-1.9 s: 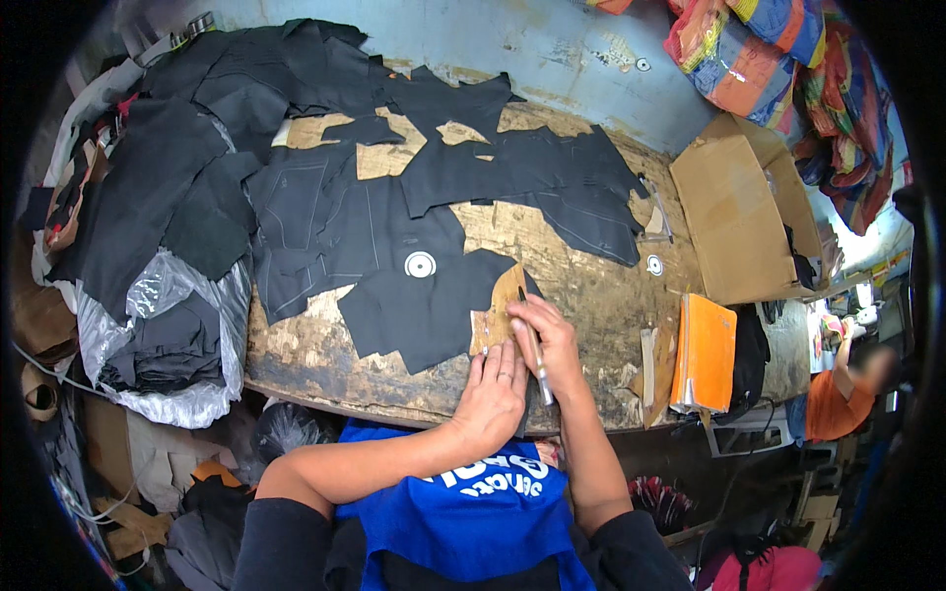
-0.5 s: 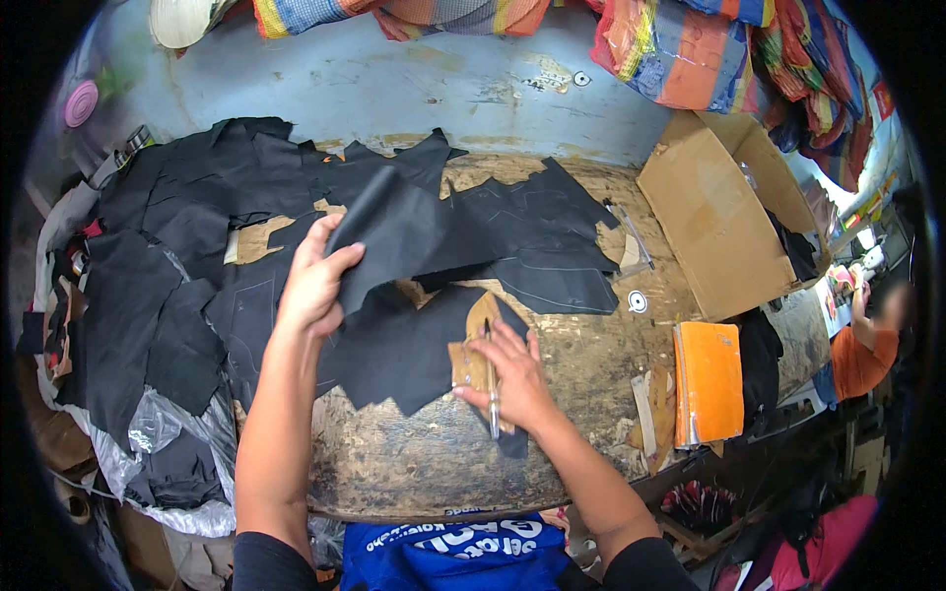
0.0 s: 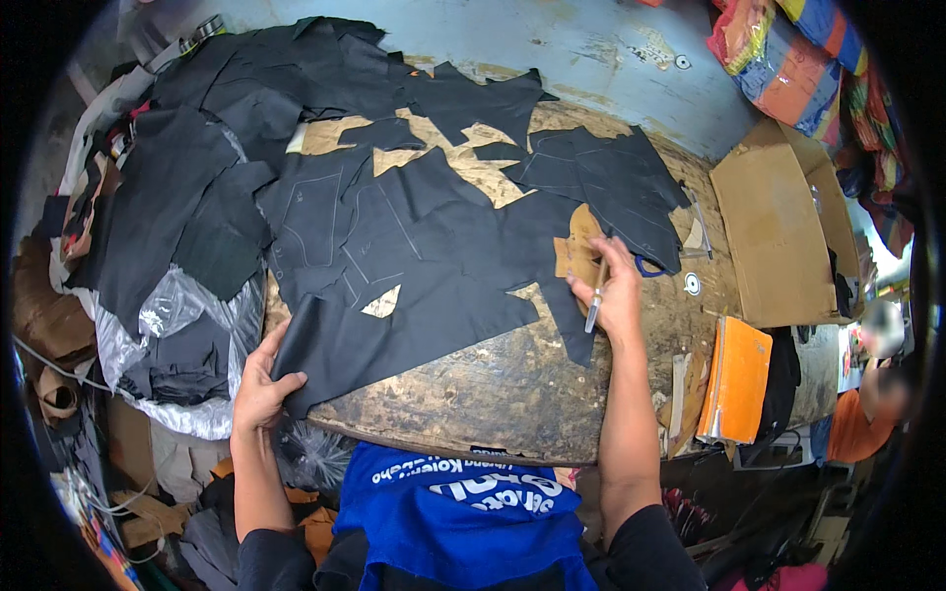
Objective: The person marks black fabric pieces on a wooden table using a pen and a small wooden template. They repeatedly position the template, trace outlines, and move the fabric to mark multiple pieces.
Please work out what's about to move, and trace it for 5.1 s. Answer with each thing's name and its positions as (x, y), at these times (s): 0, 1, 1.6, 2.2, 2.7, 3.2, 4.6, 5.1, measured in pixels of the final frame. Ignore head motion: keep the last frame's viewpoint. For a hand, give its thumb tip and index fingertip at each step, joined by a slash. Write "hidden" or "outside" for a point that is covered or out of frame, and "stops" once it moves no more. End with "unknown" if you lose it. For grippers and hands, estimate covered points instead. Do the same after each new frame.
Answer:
marking pen: (597, 293) (614, 355) (601, 311) (574, 450) (594, 401) (603, 397) (580, 270) (533, 357)
tan wing-shaped template: (579, 251) (582, 257) (580, 256) (525, 359) (523, 360) (529, 357) stops
long jagged black fabric piece: (392, 337) (379, 348) (419, 358) (401, 353) stops
broad black fabric piece: (510, 248) (520, 252) (520, 252) (520, 252) (520, 252) (520, 252) (551, 221) (552, 230)
left hand: (307, 380)/(297, 315) (274, 330)/(260, 308) (488, 434)/(497, 391) (498, 402)/(495, 361) (498, 364)/(496, 325) (496, 357)/(480, 325) (548, 445)/(545, 381) (550, 445)/(553, 390)
right hand: (566, 275)/(590, 246) (568, 333)/(583, 319) (579, 302)/(605, 285) (541, 390)/(575, 388) (578, 379)/(598, 367) (583, 370)/(605, 363) (591, 249)/(594, 240) (484, 374)/(487, 372)

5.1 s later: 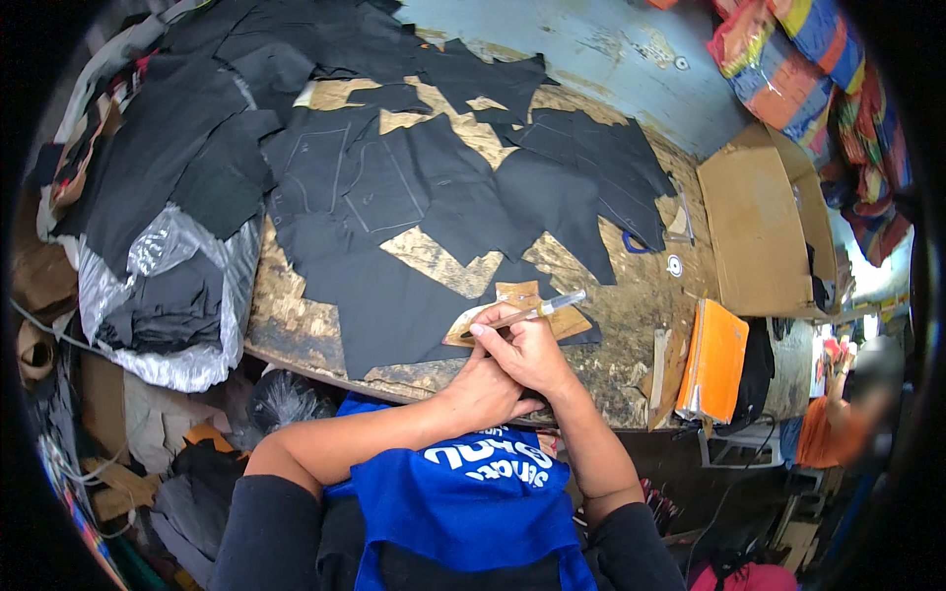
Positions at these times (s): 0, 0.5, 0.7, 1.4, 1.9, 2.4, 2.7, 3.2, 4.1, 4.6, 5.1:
marking pen: (525, 315) (511, 295) (542, 272) (556, 272) (585, 288) (633, 331) (640, 341) (603, 330) (517, 354) (507, 348) (574, 336)
tan wing-shaped template: (517, 313) (533, 318) (496, 321) (500, 316) (512, 311) (516, 312) (517, 312) (516, 313) (522, 320) stops
left hand: (535, 409)/(539, 355) (540, 404)/(547, 349) (537, 404)/(539, 343) (540, 402)/(539, 339) (538, 402)/(538, 339) (546, 387)/(535, 342) (556, 361)/(541, 331) (542, 374)/(538, 335) (490, 335)/(554, 280) (494, 336)/(553, 277) (483, 332)/(553, 282)
right hand: (477, 328)/(478, 329) (466, 314)/(474, 310) (498, 288)/(507, 289) (519, 271)/(526, 275) (551, 281)/(555, 287) (596, 313)/(596, 319) (606, 320)/(605, 328) (591, 323)/(594, 330) (467, 351)/(472, 341) (470, 346)/(477, 340) (530, 336)/(533, 338)

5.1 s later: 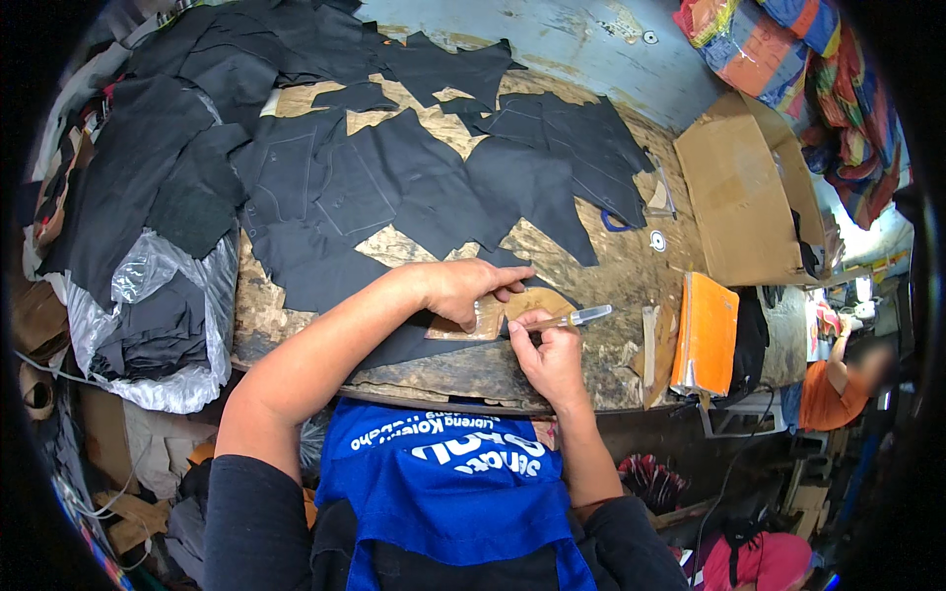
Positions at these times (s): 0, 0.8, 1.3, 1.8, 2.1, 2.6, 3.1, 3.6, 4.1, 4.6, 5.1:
marking pen: (559, 321) (568, 316) (603, 324) (607, 325) (590, 332) (596, 335) (602, 329) (598, 347) (576, 293) (606, 331) (581, 345)
tan wing-shaped template: (500, 313) (498, 312) (508, 301) (489, 330) (441, 359) (440, 358) (503, 304) (500, 307) (497, 305) (448, 319) (394, 335)
left hand: (467, 325)/(533, 268) (466, 324)/(529, 270) (487, 326)/(513, 308) (482, 377)/(506, 337) (456, 415)/(457, 368) (460, 419)/(459, 363) (540, 367)/(523, 313) (531, 365)/(518, 313) (527, 364)/(517, 314) unknown
right hand: (514, 324)/(518, 326) (522, 320)/(526, 318) (557, 320)/(557, 323) (568, 306)/(562, 308) (553, 314)/(548, 319) (556, 316)/(553, 315) (602, 308)/(604, 295) (587, 306)/(593, 293) (535, 281)/(537, 280) (578, 309)/(579, 309) (575, 314)/(581, 306)

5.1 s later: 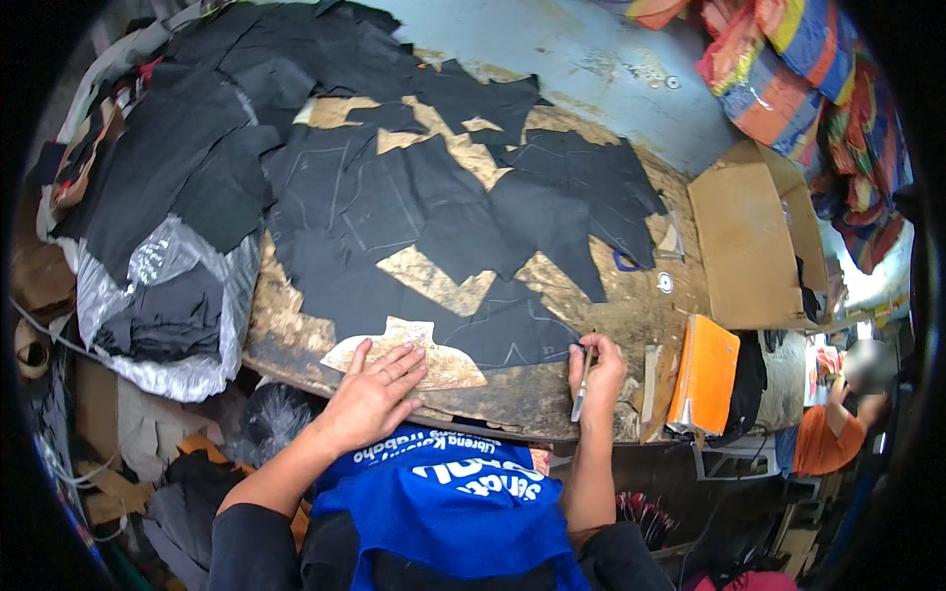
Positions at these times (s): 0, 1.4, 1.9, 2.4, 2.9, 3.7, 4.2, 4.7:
marking pen: (584, 378) (507, 406) (558, 354) (559, 345) (550, 345) (564, 349) (558, 350) (557, 329)
tan wing-shaped template: (405, 352) (441, 336) (446, 317) (452, 329) (451, 325) stops
long jagged black fabric piece: (381, 298) (493, 322) (478, 354) (485, 371) (484, 364) (493, 358) stops
left hand: (418, 404)/(425, 365) (407, 339)/(416, 295) (388, 303)/(381, 254) (379, 320)/(370, 286) (384, 308)/(378, 272) (452, 370)/(463, 349) (499, 420)/(501, 369) (502, 420)/(497, 365)
right hand: (580, 348)/(587, 340) (475, 388)/(499, 359) (522, 322)/(551, 306) (522, 325)/(558, 300) (516, 326)/(552, 302) (537, 316)/(561, 305) (527, 326)/(558, 306) (504, 331)/(500, 323)

